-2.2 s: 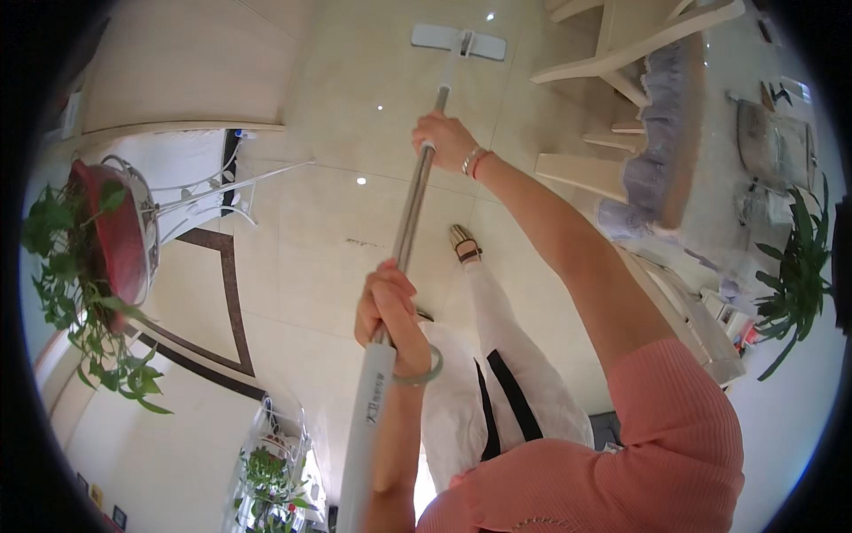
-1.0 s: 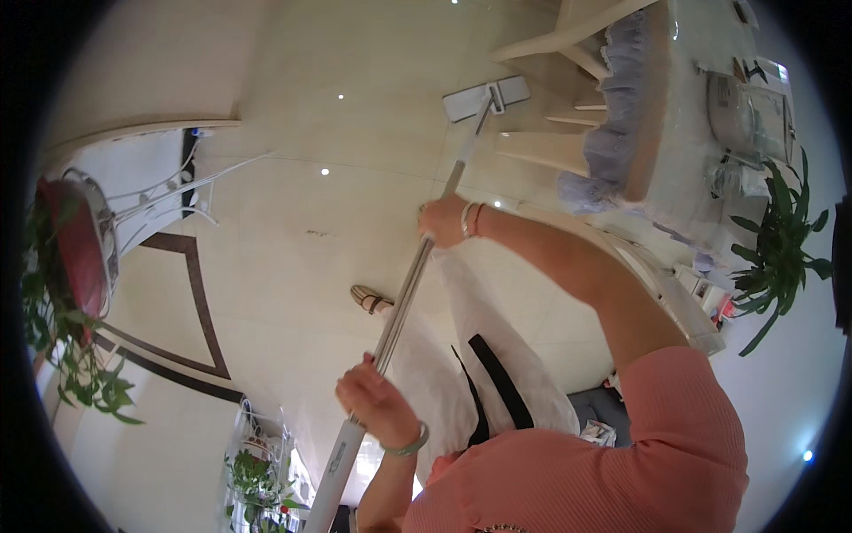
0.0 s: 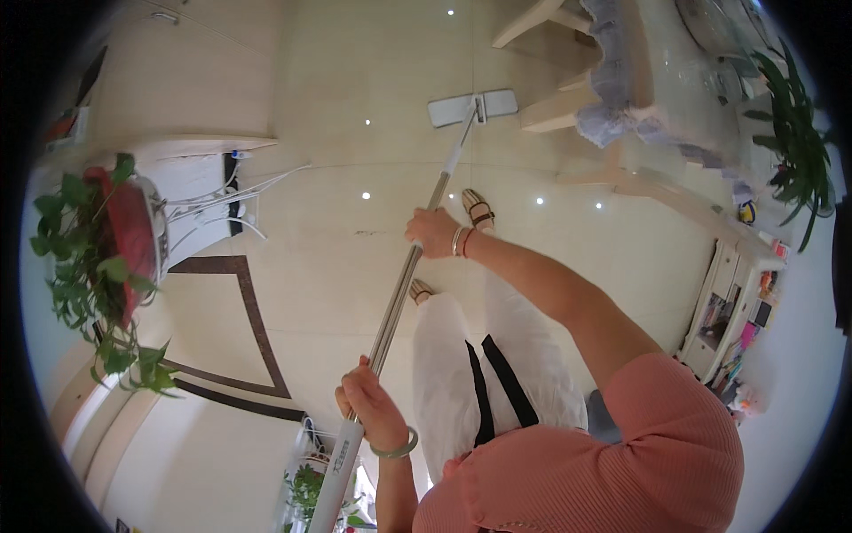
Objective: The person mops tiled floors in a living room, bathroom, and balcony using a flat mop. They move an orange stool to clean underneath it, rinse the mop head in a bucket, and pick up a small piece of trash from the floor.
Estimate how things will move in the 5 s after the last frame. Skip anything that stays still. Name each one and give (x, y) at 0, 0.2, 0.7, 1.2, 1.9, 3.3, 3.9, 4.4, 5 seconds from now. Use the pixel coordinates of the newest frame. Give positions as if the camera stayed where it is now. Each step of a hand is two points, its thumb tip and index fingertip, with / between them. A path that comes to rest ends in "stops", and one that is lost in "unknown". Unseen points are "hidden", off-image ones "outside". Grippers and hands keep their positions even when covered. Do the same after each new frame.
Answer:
white flat mop with metal pole: (403, 284) (379, 352) (403, 407) (594, 342) (502, 360) (577, 368) (417, 417) (449, 437) (550, 440)
left hand: (348, 380)/(362, 394) (330, 452)/(344, 464) (386, 520)/(387, 525) (616, 400)/(604, 414) (498, 442)/(484, 452) (581, 405)/(571, 411) (384, 490)/(372, 498) (435, 514)/(417, 516) (557, 468)/(546, 472)
right hand: (422, 248)/(416, 245) (393, 318)/(386, 311) (400, 350)/(398, 345) (573, 301)/(580, 304) (496, 323)/(495, 316) (580, 342)/(580, 341) (415, 378)/(415, 376) (444, 401)/(446, 397) (550, 415)/(550, 417)

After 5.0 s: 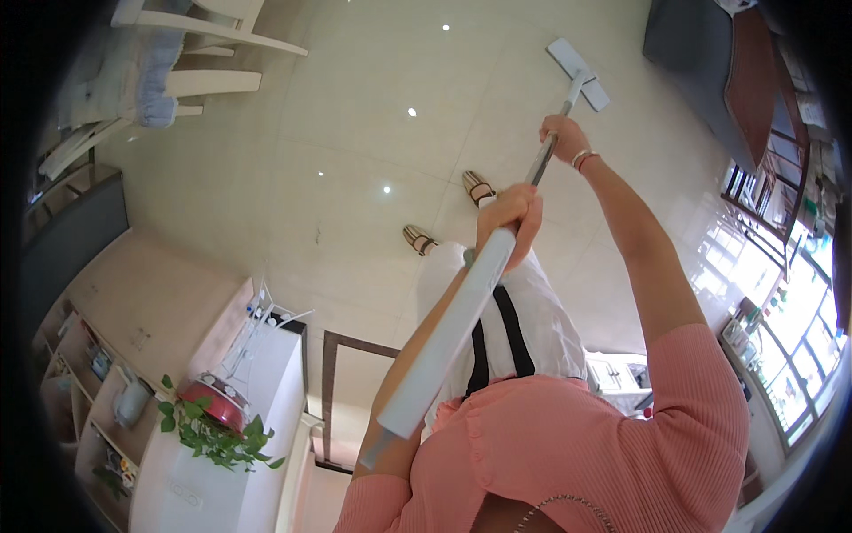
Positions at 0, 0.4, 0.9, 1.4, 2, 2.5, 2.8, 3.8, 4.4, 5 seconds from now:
white flat mop with metal pole: (538, 168) (406, 295) (319, 369) (501, 303) (483, 332) (306, 395) (291, 403) (309, 383) (380, 442) (402, 455)
left hand: (529, 204)/(516, 232) (372, 373)/(366, 388) (304, 464)/(306, 470) (495, 375)/(478, 389) (464, 394)/(444, 402) (298, 458)/(288, 470) (293, 461)/(290, 475) (309, 437)/(320, 450) (377, 488)/(388, 498) (420, 511)/(418, 512)
right hand: (547, 137)/(548, 138) (431, 245)/(428, 244) (334, 323)/(338, 323) (507, 258)/(507, 257) (498, 286)/(499, 288) (317, 338)/(325, 341) (291, 349)/(298, 349) (313, 334)/(310, 336) (381, 399)/(379, 400) (407, 421)/(404, 412)

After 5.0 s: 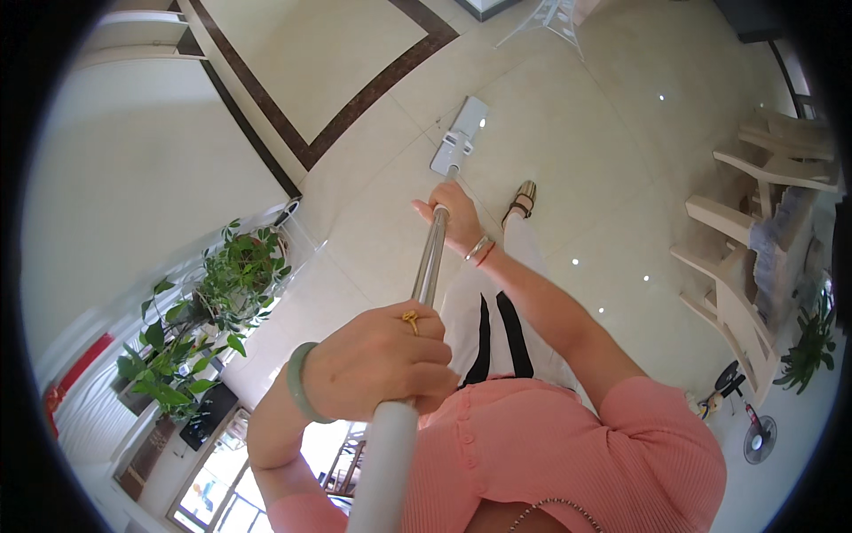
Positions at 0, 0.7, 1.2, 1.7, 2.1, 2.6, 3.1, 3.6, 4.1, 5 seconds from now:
white flat mop with metal pole: (431, 255) (413, 261) (447, 317) (479, 308) (427, 252) (326, 208) (269, 164) (218, 98) (195, 62) (168, 36)
left hand: (428, 402)/(413, 392) (425, 357)/(393, 370) (436, 387)/(453, 404) (484, 370)/(502, 387) (425, 307)/(441, 322) (290, 246)/(290, 271) (229, 185)/(220, 206) (175, 104)/(168, 121) (160, 69)/(152, 82) (142, 42)/(134, 51)
right hand: (413, 209)/(433, 214) (404, 206)/(416, 215) (441, 252)/(440, 256) (454, 252)/(459, 254) (406, 209)/(413, 208) (339, 172)/(343, 171) (294, 135)/(297, 133) (253, 82)/(255, 81) (227, 50)/(227, 50) (199, 22)/(199, 22)

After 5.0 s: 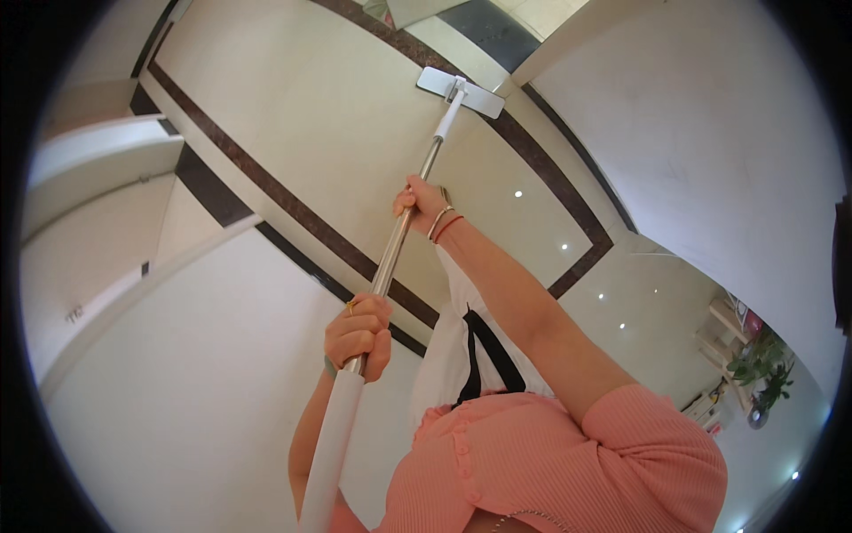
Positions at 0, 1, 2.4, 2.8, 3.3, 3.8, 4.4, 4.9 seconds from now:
white flat mop with metal pole: (391, 253) (298, 43) outside outside outside outside hidden hidden
left hand: (386, 324)/(361, 347) (231, 37)/(208, 47) unknown
right hand: (403, 180)/(410, 186) (359, 39)/(360, 43) outside outside outside outside outside unknown

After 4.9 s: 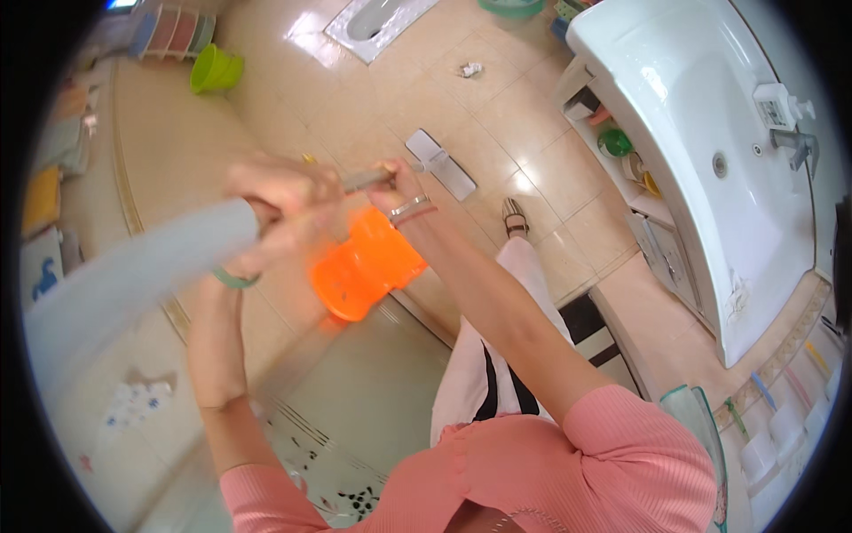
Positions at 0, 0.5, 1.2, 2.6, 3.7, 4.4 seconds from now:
white flat mop with metal pole: (359, 180) (278, 140) (317, 94) (379, 182) (432, 409) (426, 283)
left hand: (328, 221)/(267, 233) (236, 148)/(186, 170) (268, 101)/(227, 93) (347, 237)/(320, 269) (420, 486)/(411, 494) (403, 362)/(388, 384)
right hand: (383, 163)/(392, 173) (319, 124)/(324, 133) (355, 91)/(365, 100) (405, 139)/(410, 148) (440, 328)/(444, 334) (442, 209)/(443, 213)

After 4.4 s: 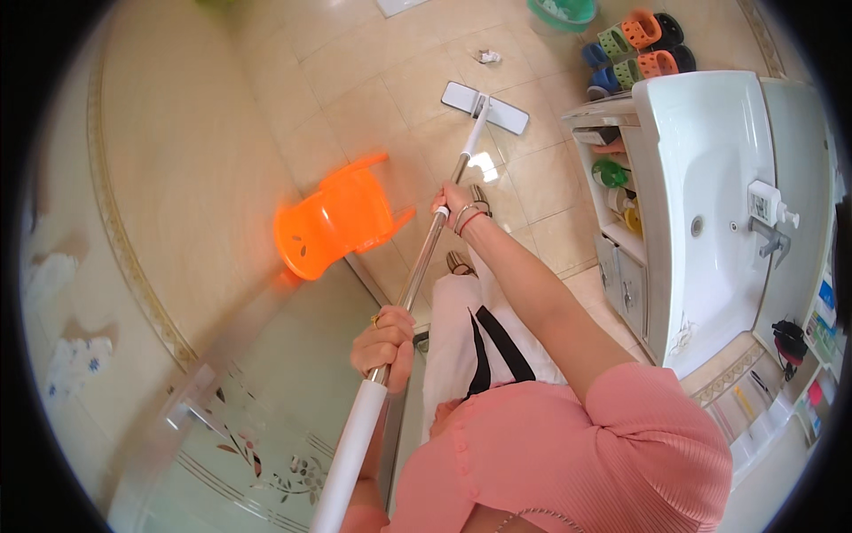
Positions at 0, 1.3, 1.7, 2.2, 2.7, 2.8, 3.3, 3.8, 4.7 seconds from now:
white flat mop with metal pole: (423, 260) (436, 228) (535, 282) (522, 140) (479, 7) (483, 22) (475, 7) (369, 19) outside
left hand: (411, 342)/(390, 363) (385, 358)/(359, 337) (549, 326)/(538, 315) (570, 108)/(555, 83) outside outside outside outside unknown
right hand: (440, 186)/(440, 190) (456, 188)/(468, 189) (524, 266)/(528, 279) (509, 165)/(516, 164) (468, 35)/(476, 39) (470, 42)/(479, 46) (483, 36)/(491, 38) (411, 43)/(415, 49) outside

